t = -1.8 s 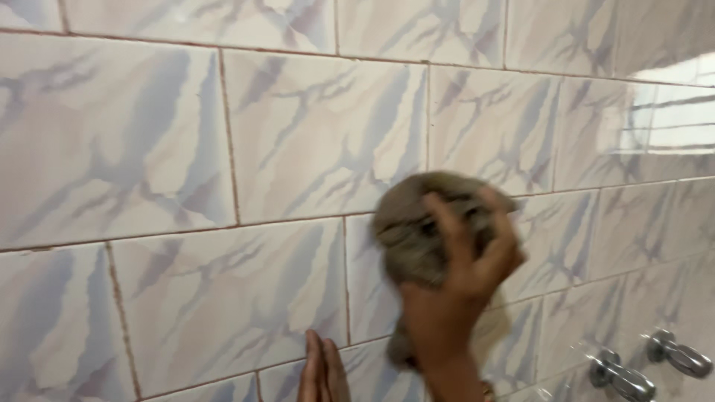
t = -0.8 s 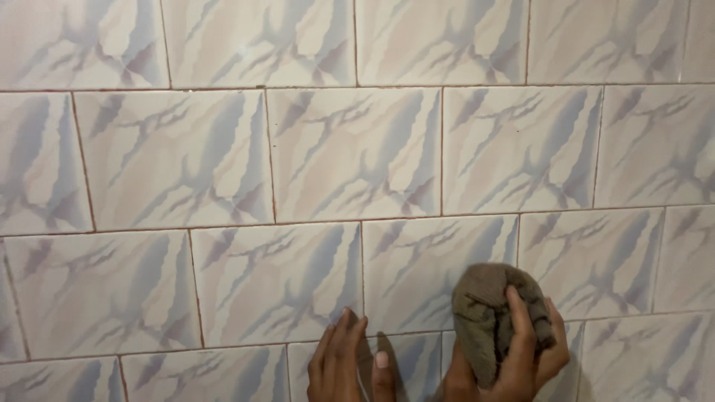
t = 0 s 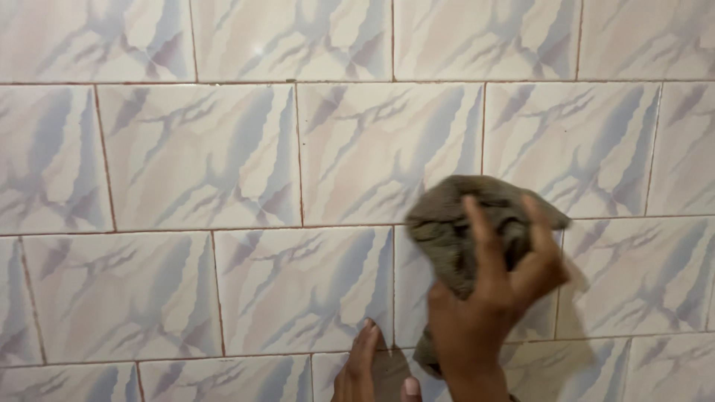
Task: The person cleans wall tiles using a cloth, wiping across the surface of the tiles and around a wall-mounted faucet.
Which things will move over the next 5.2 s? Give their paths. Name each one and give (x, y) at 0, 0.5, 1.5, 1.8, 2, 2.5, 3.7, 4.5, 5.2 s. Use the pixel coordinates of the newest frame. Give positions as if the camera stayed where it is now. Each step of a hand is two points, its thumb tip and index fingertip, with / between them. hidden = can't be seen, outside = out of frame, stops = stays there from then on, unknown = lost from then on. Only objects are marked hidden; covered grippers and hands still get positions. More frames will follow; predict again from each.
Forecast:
olive-gray cleaning cloth: (478, 231) (463, 361) (397, 292) (478, 365) (555, 339) (460, 234) (431, 274) (556, 272) (473, 353)
left hand: (406, 374)/(370, 335) (375, 376)/(362, 334) (338, 368)/(315, 324) (351, 370)/(328, 325) (366, 367)/(339, 327) (360, 374)/(333, 328) (342, 392)/(326, 330) (355, 395)/(336, 333) (354, 392)/(336, 331)
right hand: (455, 273)/(472, 208) (433, 370)/(445, 362) (381, 332)/(384, 278) (451, 375)/(466, 344) (535, 363)/(559, 317) (441, 276)/(479, 217) (408, 310)/(415, 259) (531, 306)/(551, 251) (451, 356)/(451, 341)

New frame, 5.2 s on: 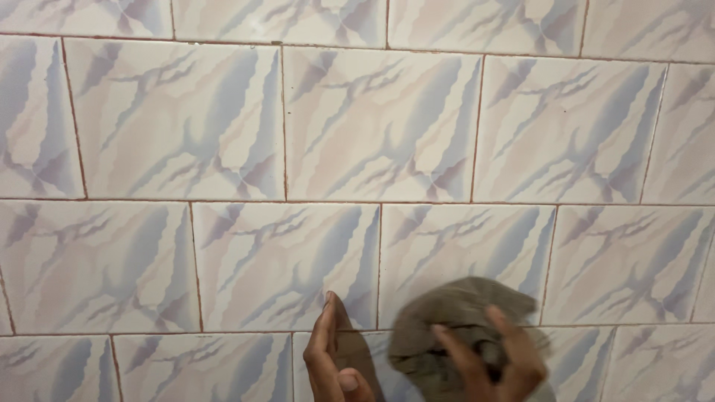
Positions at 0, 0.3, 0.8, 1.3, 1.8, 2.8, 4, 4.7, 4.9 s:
olive-gray cleaning cloth: (460, 335) (549, 302) (437, 235) (509, 343) (523, 223) (564, 297) (565, 304) (426, 330) (513, 342)
left hand: (341, 368)/(325, 310) (351, 364)/(335, 309) (349, 364)/(328, 311) (349, 372)/(330, 315) (356, 364)/(332, 311) (349, 371)/(326, 312) (353, 364)/(332, 310) (341, 363)/(319, 308) (340, 366)/(320, 309)
right hand: (439, 337)/(439, 322) (515, 306)/(538, 285) (410, 252)/(432, 218) (480, 355)/(491, 332) (499, 249)/(526, 204) (545, 312)/(565, 277) (540, 324)/(566, 281) (415, 354)/(422, 312) (481, 370)/(504, 321)

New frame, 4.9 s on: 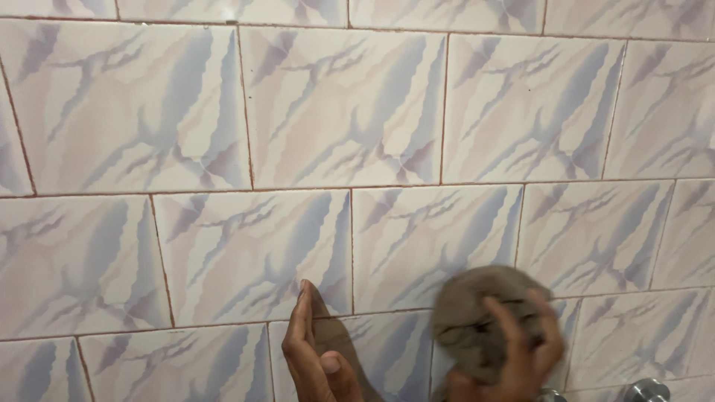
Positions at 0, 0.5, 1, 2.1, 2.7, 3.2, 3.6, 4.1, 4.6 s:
olive-gray cleaning cloth: (489, 322) (487, 210) (427, 333) (426, 323) (616, 260) (481, 257) (568, 334) (619, 224) (490, 310)
left hand: (323, 355)/(303, 300) (333, 355)/(306, 301) (330, 361)/(311, 309) (341, 351)/(312, 304) (457, 322)/(438, 301) (419, 325)/(394, 296) (428, 346)/(399, 313) (452, 334)/(412, 306) (405, 341)/(380, 300)
right hand: (460, 350)/(480, 302) (468, 235)/(490, 188) (390, 349)/(416, 324) (422, 350)/(430, 303) (592, 289)/(642, 239) (460, 288)/(481, 242) (547, 344)/(569, 319) (601, 266)/(635, 203) (458, 341)/(482, 300)

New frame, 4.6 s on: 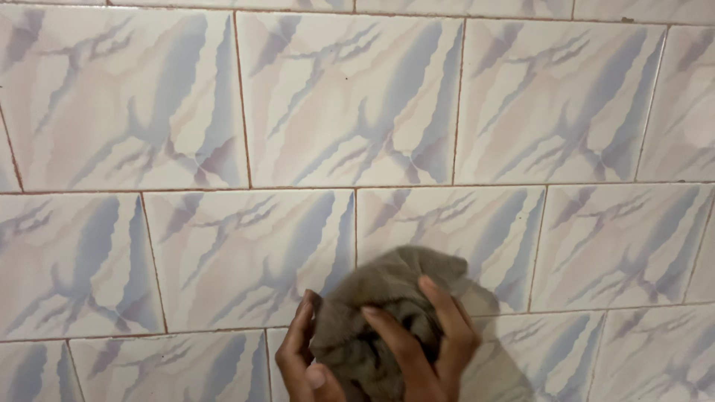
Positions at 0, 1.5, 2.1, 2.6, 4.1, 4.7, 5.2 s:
olive-gray cleaning cloth: (382, 322) (466, 321) (458, 199) (497, 320) (530, 214) (457, 338) (520, 218)
left hand: (310, 351)/(306, 304) (325, 353)/(309, 306) (335, 352)/(318, 306) (339, 342)/(323, 305) (333, 350)/(318, 311) (327, 352)/(318, 312) (327, 348)/(317, 306)
right hand: (348, 355)/(370, 311) (457, 369)/(458, 301) (451, 228)/(465, 179) (474, 346)/(488, 296) (512, 252)/(532, 202) (431, 366)/(451, 322) (502, 258)/(519, 203)

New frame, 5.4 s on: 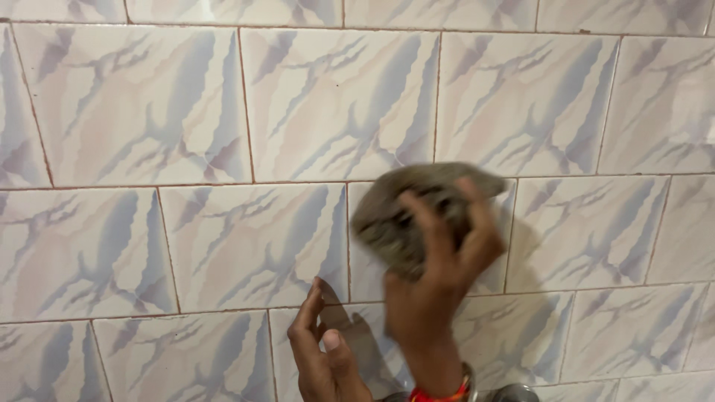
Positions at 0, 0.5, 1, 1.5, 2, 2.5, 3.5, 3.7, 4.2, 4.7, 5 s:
olive-gray cleaning cloth: (419, 216) (457, 317) (483, 198) (418, 294) (544, 327) (621, 328) (470, 296) (501, 322) (635, 265) (503, 272) (563, 309)
left hand: (325, 329)/(315, 291) (325, 329)/(317, 294) (328, 336)/(318, 297) (360, 337)/(339, 304) (448, 339)/(425, 309) (486, 323)/(467, 301) (403, 295)/(391, 274) (420, 306)/(406, 283) (467, 312)/(440, 291) (435, 320)/(394, 288) (446, 330)/(409, 292)
right hand: (406, 249)/(413, 203) (451, 352)/(456, 304) (474, 234)/(481, 187) (393, 317)/(415, 273) (583, 317)/(575, 295) (627, 312)/(668, 306) (478, 321)/(497, 284) (528, 336)/(537, 310) (620, 294)/(678, 273) (480, 291)/(542, 262) (541, 329)/(601, 300)

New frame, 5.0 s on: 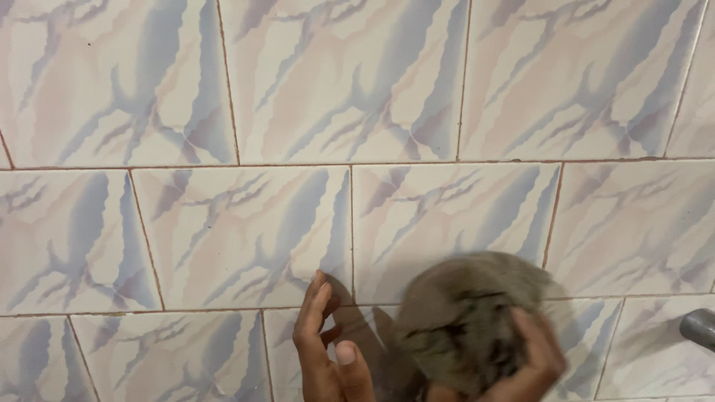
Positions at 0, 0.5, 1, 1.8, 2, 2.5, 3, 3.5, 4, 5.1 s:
olive-gray cleaning cloth: (469, 320) (525, 199) (395, 294) (413, 214) (398, 282) (546, 267) (388, 265) (544, 278) (404, 236) (377, 255)
left hand: (338, 338)/(322, 292) (349, 333)/(330, 288) (340, 334)/(322, 299) (346, 333)/(325, 292) (334, 338)/(318, 296) (349, 336)/(334, 294) (341, 332)/(329, 300) (354, 337)/(346, 304) (345, 333)/(321, 298) (328, 344)/(306, 296)
right hand: (441, 342)/(512, 312) (514, 227)/(581, 203) (363, 318)/(422, 289) (403, 233)/(439, 196) (381, 312)/(410, 271) (527, 310)/(568, 263) (370, 297)/(396, 256) (528, 316)/(563, 277) (382, 262)/(416, 224) (361, 294)/(386, 246)

